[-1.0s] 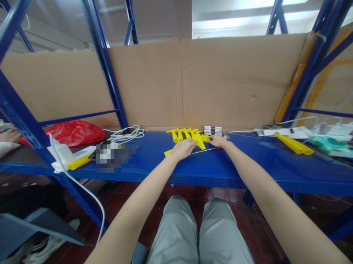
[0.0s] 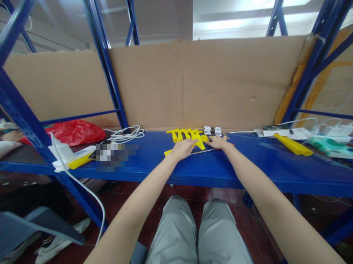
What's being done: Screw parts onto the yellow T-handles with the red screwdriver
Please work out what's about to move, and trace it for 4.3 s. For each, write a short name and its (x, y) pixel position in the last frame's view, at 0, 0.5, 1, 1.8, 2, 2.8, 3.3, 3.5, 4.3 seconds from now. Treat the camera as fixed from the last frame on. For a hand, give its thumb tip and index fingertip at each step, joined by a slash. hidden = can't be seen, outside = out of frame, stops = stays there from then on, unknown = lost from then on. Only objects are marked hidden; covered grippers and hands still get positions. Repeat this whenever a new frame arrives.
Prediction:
yellow T-handle: (185, 147) (180, 147) (183, 146) (194, 143) (196, 142) (189, 130) (167, 133) stops
left hand: (193, 146)/(197, 141) (190, 143)/(194, 134) (189, 144)/(196, 136) (193, 146)/(197, 139) (194, 147)/(197, 139) (184, 136)/(184, 128) (167, 137)/(166, 134) (169, 140)/(168, 137) (170, 139)/(170, 137)
right hand: (206, 141)/(207, 140) (195, 144)/(196, 143) (197, 143)/(196, 137) (208, 133)/(207, 131) (213, 131)/(212, 130) (218, 131)/(218, 125) (216, 136)/(214, 130) (215, 136)/(213, 131) (215, 137)/(211, 133)

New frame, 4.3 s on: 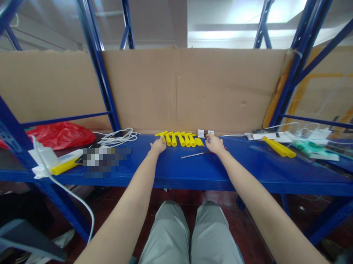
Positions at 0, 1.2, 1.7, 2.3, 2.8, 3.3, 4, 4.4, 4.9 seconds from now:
yellow T-handle: (275, 147) (276, 146) (274, 147) (263, 138) (198, 128) (195, 138) (193, 138) (192, 139) (189, 141)
black and white card sleeve: (261, 134) (261, 134) (260, 135) (253, 128) (186, 120) (183, 129) (186, 132) (191, 134) (189, 136)
left hand: (164, 142)/(164, 140) (166, 140)/(164, 139) (164, 139)/(164, 137) (172, 133)/(174, 129) (173, 132)/(173, 131) (179, 136)/(175, 136) (184, 137)/(182, 136) (186, 136)/(188, 137) (183, 134)/(185, 134)
right hand: (208, 141)/(205, 136) (270, 149)/(270, 145) (269, 149)/(271, 146) (257, 137)/(262, 135) (203, 134)/(202, 127) (200, 142)/(198, 135) (197, 143)/(195, 136) (194, 142)/(196, 128) (195, 138)/(194, 136)

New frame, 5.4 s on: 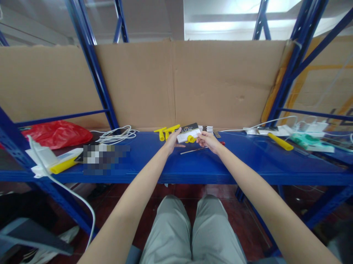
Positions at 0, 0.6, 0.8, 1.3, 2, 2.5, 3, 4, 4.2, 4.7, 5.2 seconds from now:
yellow T-handle: (183, 135) (168, 133) (173, 135) (178, 142) (179, 141) (180, 141) (181, 141) (183, 142) (183, 142) (182, 138) (178, 142)
black and white card sleeve: (189, 133) (190, 135) (193, 135) (207, 129) (215, 126) (208, 122) (202, 126) (203, 124) stops
left hand: (183, 126)/(185, 130) (175, 126)/(174, 130) (178, 132)/(174, 133) (183, 142)/(179, 138) (182, 140)/(178, 135) (183, 139)/(179, 134) (184, 140)/(180, 134) (187, 141)/(183, 135) (186, 141)/(183, 136) (185, 139)/(180, 130) (181, 136)/(177, 126)
right hand: (195, 134)/(198, 137) (198, 131)/(200, 135) (202, 130)/(202, 134) (215, 129)/(216, 128) (224, 125)/(223, 125) (215, 125)/(214, 123) (209, 126)/(209, 123) (208, 124)/(209, 123) (208, 125)/(208, 123) (208, 126)/(210, 122) (214, 139)/(212, 138)

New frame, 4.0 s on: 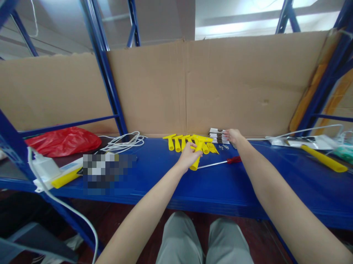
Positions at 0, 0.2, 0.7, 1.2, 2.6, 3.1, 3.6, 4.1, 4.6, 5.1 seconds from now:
yellow T-handle: (197, 154) (196, 154) (196, 149) (190, 154) (185, 167) stops
red screwdriver: (226, 162) (226, 162) (226, 162) (226, 162) hidden (233, 151) (232, 148) (231, 148) (231, 149) (230, 151)
left hand: (201, 153)/(197, 146) (201, 153)/(196, 146) (199, 151)/(193, 139) (195, 147)/(190, 135) (194, 153)/(196, 152) (195, 156)/(198, 157) (195, 156)/(197, 156) (192, 155)/(195, 155) stops
right hand: (224, 131)/(225, 130) (223, 133)/(224, 130) (225, 135)/(227, 129) (233, 151)/(231, 150) unknown

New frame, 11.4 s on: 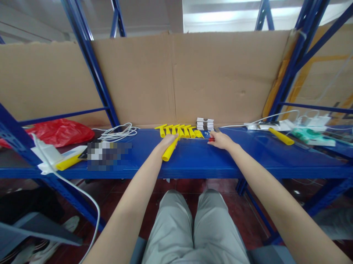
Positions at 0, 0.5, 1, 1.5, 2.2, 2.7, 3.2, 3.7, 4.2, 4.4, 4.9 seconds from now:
left hand: (178, 135)/(179, 139) (178, 135)/(179, 139) (178, 134)/(179, 139) (177, 134)/(179, 139) (178, 134)/(179, 139) (178, 134)/(179, 139) (178, 134)/(179, 139) (178, 134)/(179, 139) (179, 132)/(181, 137) (182, 134)/(183, 139) (184, 135)/(186, 141)
right hand: (209, 142)/(210, 139) (208, 141)/(210, 140) (207, 141)/(209, 142) (207, 139)/(209, 141) (207, 141)/(209, 141) (208, 143)/(210, 141) (208, 143)/(210, 143) (205, 142)/(206, 141) (186, 135)/(186, 134) (186, 137)/(187, 136) (188, 138)/(188, 138)

